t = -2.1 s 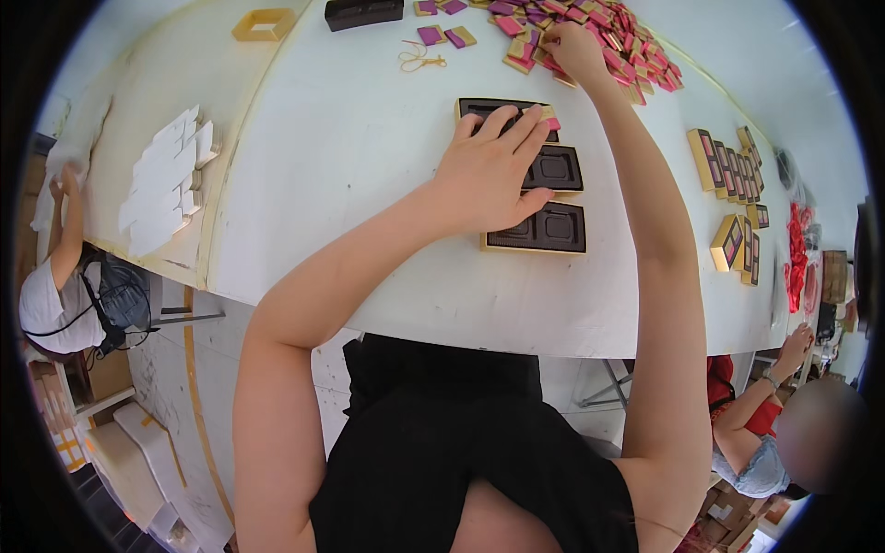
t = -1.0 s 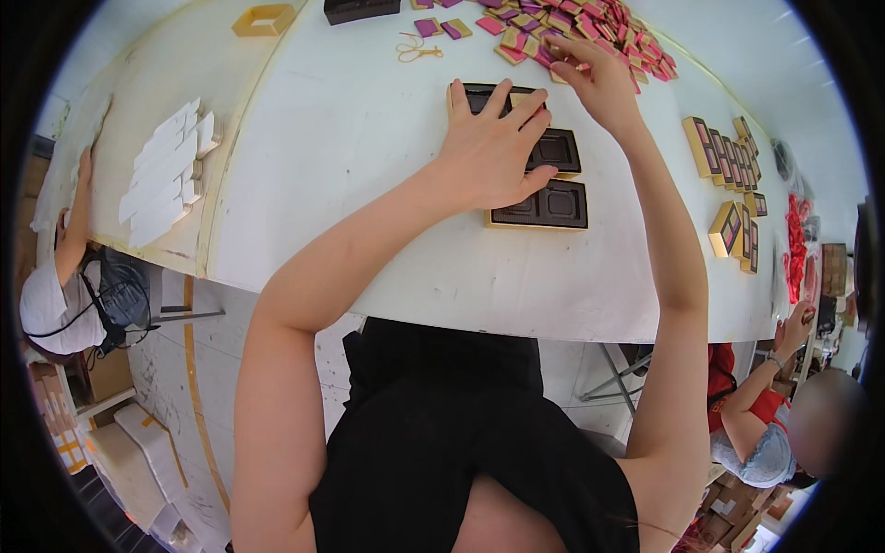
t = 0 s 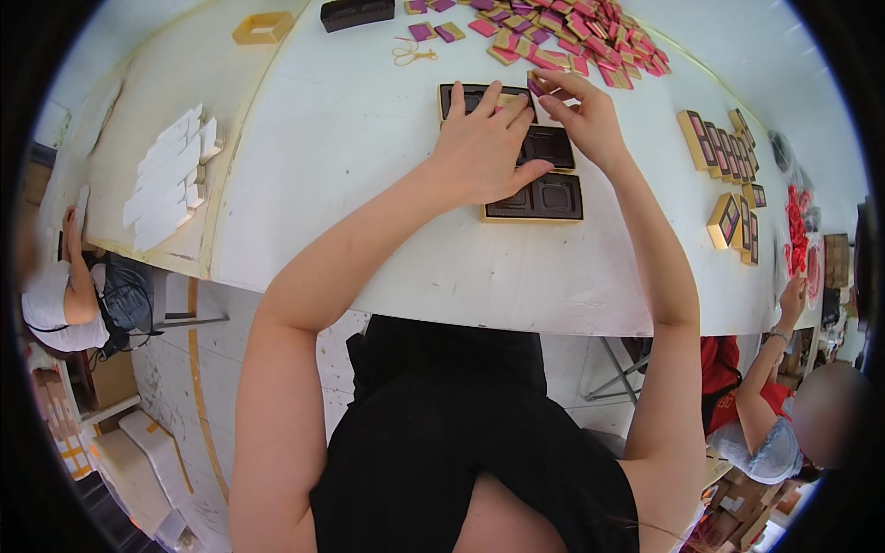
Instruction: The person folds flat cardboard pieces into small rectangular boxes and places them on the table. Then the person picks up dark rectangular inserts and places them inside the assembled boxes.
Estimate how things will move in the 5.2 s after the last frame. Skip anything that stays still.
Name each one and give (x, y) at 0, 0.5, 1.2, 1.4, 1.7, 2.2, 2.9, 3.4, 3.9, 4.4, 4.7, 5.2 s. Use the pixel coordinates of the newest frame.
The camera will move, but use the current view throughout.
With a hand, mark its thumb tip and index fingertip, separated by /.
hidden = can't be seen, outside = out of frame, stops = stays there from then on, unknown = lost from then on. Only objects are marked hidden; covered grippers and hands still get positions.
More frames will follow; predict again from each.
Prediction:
purple and gold packet: (541, 84) (470, 101) (457, 87) stops
pink and gold packet: hidden hidden (508, 55) (489, 55) (489, 55) (489, 55) (489, 55) (499, 56) (548, 147) (543, 169) stops
left hand: (544, 169)/(527, 106) (456, 131)/(452, 88) (504, 192)/(531, 144) (508, 230)/(539, 181) (513, 214)/(510, 129) (519, 215)/(525, 147) (502, 207)/(495, 191) (505, 211)/(493, 195) (497, 203)/(489, 184) stops
right hand: (539, 98)/(533, 71) (482, 108)/(473, 88) (517, 53)/(495, 32) (516, 39)/(504, 10) (537, 147)/(533, 123) (472, 35)/(473, 23) (524, 145)/(494, 136) (483, 48)/(502, 40) (552, 144)/(529, 134) (550, 213)/(541, 169) (487, 41)/(472, 26) (469, 20)/(463, 17)

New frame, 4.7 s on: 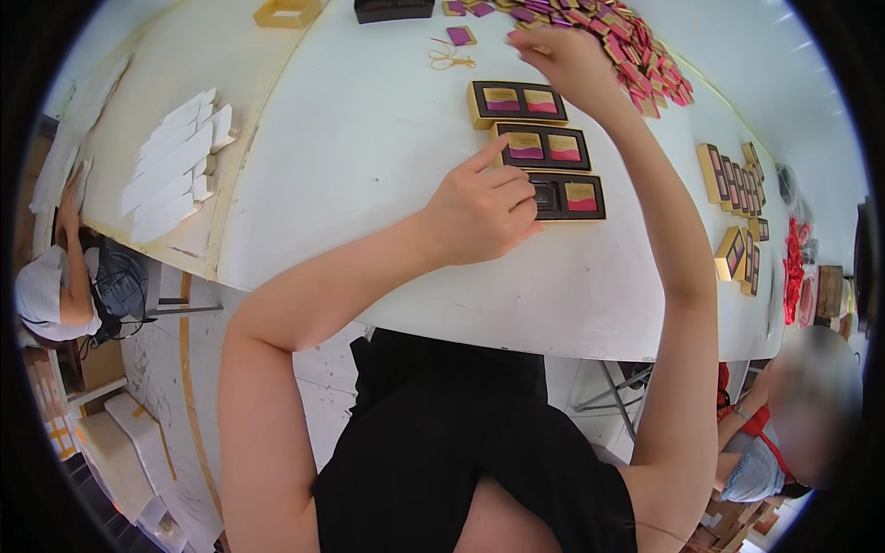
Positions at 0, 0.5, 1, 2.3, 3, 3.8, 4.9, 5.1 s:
gold box with dark insert: (519, 102) (519, 102) (519, 102) (519, 102) (546, 106) hidden hidden hidden
purple and gold packet: hidden (506, 37) (539, 193) (539, 194) hidden hidden hidden hidden
stack of flat white cardboard blanks: (174, 165) (174, 165) (174, 165) (174, 165) (174, 165) (174, 165) (445, 191) (509, 194)
left hand: (528, 227)/(520, 212) (525, 226)/(520, 209) (522, 235)/(528, 121) (506, 217)/(520, 115) (489, 136)/(456, 47) (497, 191)/(500, 109) (411, 169)/(356, 133) (467, 222)/(441, 162)
right hand: (526, 54)/(512, 36) (512, 31)/(505, 27) (558, 180)/(563, 164) (529, 248)/(537, 193) (480, 174)/(484, 116) (728, 175)/(734, 160) (489, 279)/(484, 218) (544, 259)/(546, 216)

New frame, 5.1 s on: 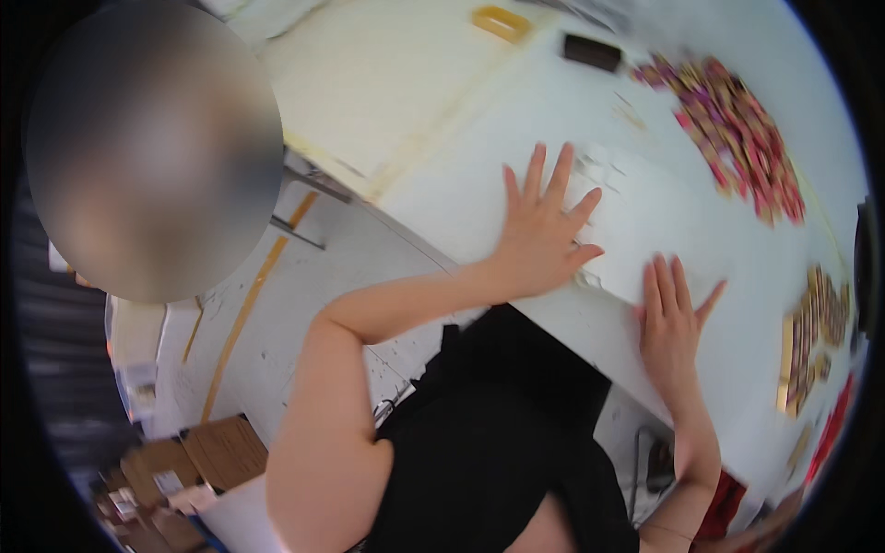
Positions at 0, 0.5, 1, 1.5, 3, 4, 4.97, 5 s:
gold and white folding box: hidden (617, 270) (613, 227) (610, 240) (624, 258) (648, 270) (658, 249) (657, 247)
left hand: (593, 247)/(589, 189) (601, 257)/(609, 249) (607, 264)/(601, 253) (635, 201)/(635, 190) (578, 276)/(595, 277) (611, 290)/(627, 292) (644, 267)/(648, 247) (647, 264)/(653, 240)
right hand: (641, 305)/(654, 265) (640, 296)/(642, 272) (633, 238)/(625, 229) (614, 312)/(611, 288) (686, 316)/(660, 281) (663, 304)/(663, 300) (676, 295)/(676, 258) (674, 288)/(679, 247)

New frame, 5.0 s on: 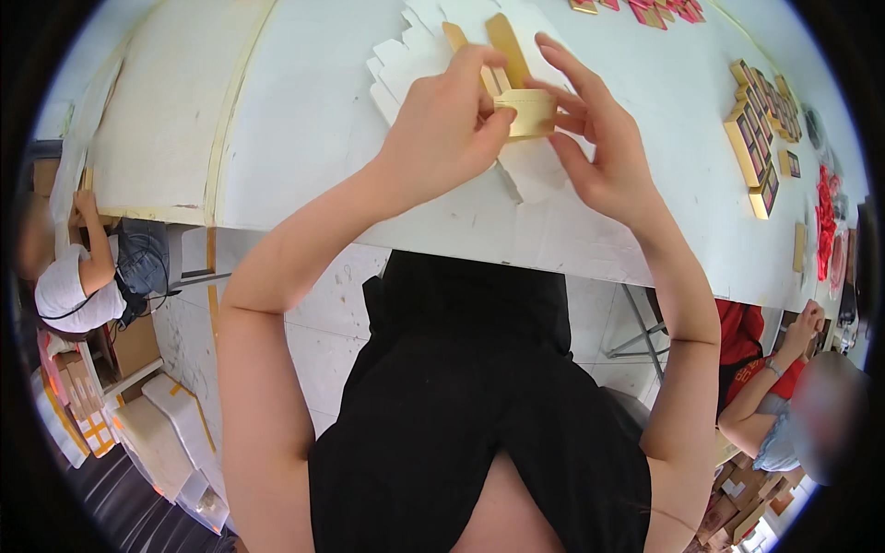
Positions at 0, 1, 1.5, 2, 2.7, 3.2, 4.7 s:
gold and white folding box: (509, 91) (486, 99) (483, 107) (497, 119) (507, 129) (499, 105) (494, 135)
left hand: (507, 114)/(502, 86) (501, 63)/(513, 61) (508, 74)/(502, 72) (439, 135)/(463, 120) (473, 188)/(478, 169) (504, 193)/(494, 175) (435, 126)/(492, 79)
right hand: (554, 126)/(531, 79) (523, 133)/(507, 114) (506, 143)/(501, 140) (540, 92)/(525, 71) (546, 181)/(549, 171) (531, 171)/(526, 167) (523, 198)/(536, 180)

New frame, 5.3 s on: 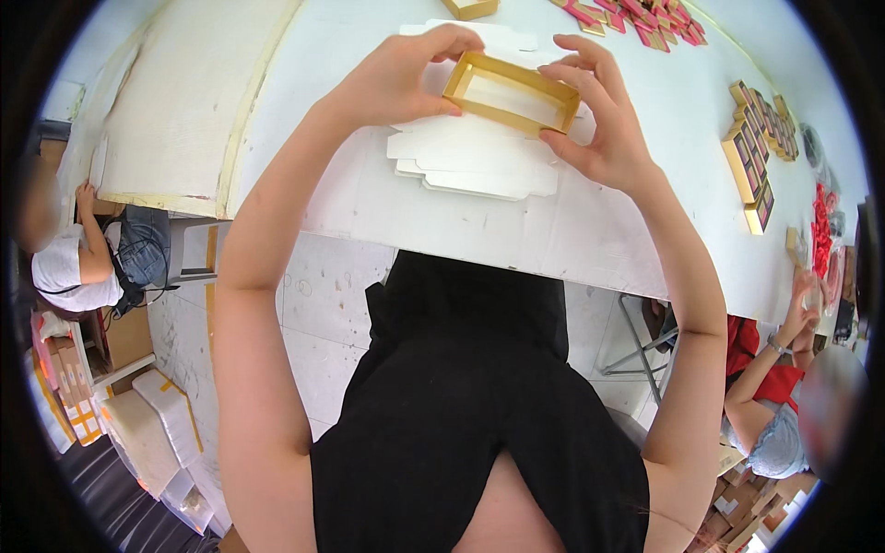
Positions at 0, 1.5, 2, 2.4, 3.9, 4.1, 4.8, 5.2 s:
gold and white folding box: (512, 94) (593, 57) stops
gold and white folding box: (473, 149) (483, 152) (473, 85) (488, 151) (496, 154) (491, 160) (496, 132) (498, 134)
left hand: (455, 111)/(486, 52) (472, 146)/(478, 132) (449, 108)/(431, 103) (506, 92)/(491, 89) (453, 171)/(485, 165) (447, 204)/(465, 185) (481, 164)/(490, 162) (470, 206)/(501, 169)
right hand: (547, 127)/(541, 87) (514, 174)/(512, 161) (490, 103)/(482, 94) (524, 225)/(500, 202) (592, 168)/(545, 166) (560, 192)/(530, 186) (524, 163)/(515, 160) (551, 179)/(511, 159)

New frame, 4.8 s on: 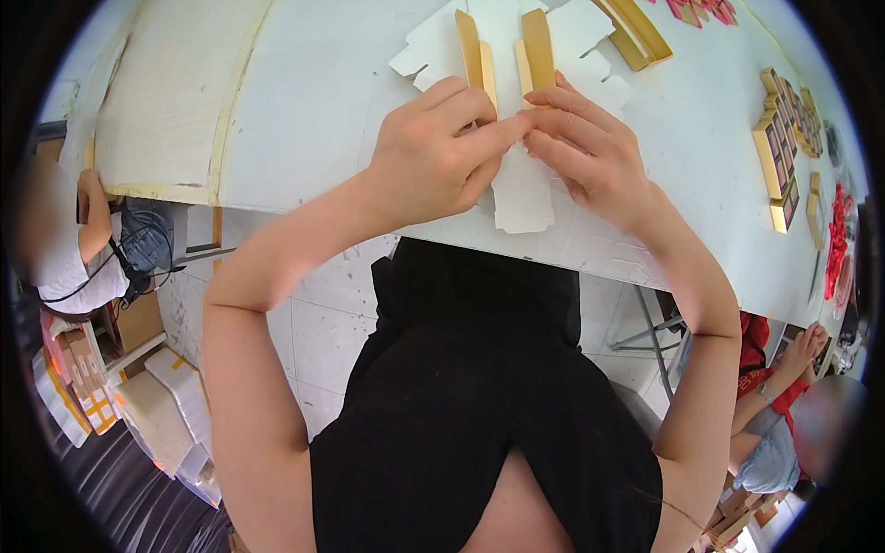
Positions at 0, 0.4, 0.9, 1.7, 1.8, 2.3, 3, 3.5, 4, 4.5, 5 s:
gold and white folding box: (512, 104) (514, 105) (509, 78) (510, 81) (510, 86) (522, 109) (532, 78) (532, 71) (542, 45) (517, 75) (527, 84)
left hand: (494, 141)/(505, 139) (481, 187)/(517, 149) (515, 97)/(521, 88) (514, 57)/(521, 50) (514, 56)/(523, 49) (456, 130)/(483, 117) (514, 141)/(521, 127) (525, 145)/(529, 120) (505, 8)/outside (464, 62)/(522, 34) (463, 64)/(503, 40)
right hand: (543, 140)/(533, 137) (573, 159)/(529, 136) (554, 123)/(526, 79) (557, 120)/(555, 121) (543, 132)/(544, 124) (587, 82)/(566, 76) (541, 140)/(553, 132) (605, 148)/(554, 119) (562, 106)/(545, 99) (536, 141)/(543, 131) (559, 126)/(566, 101)

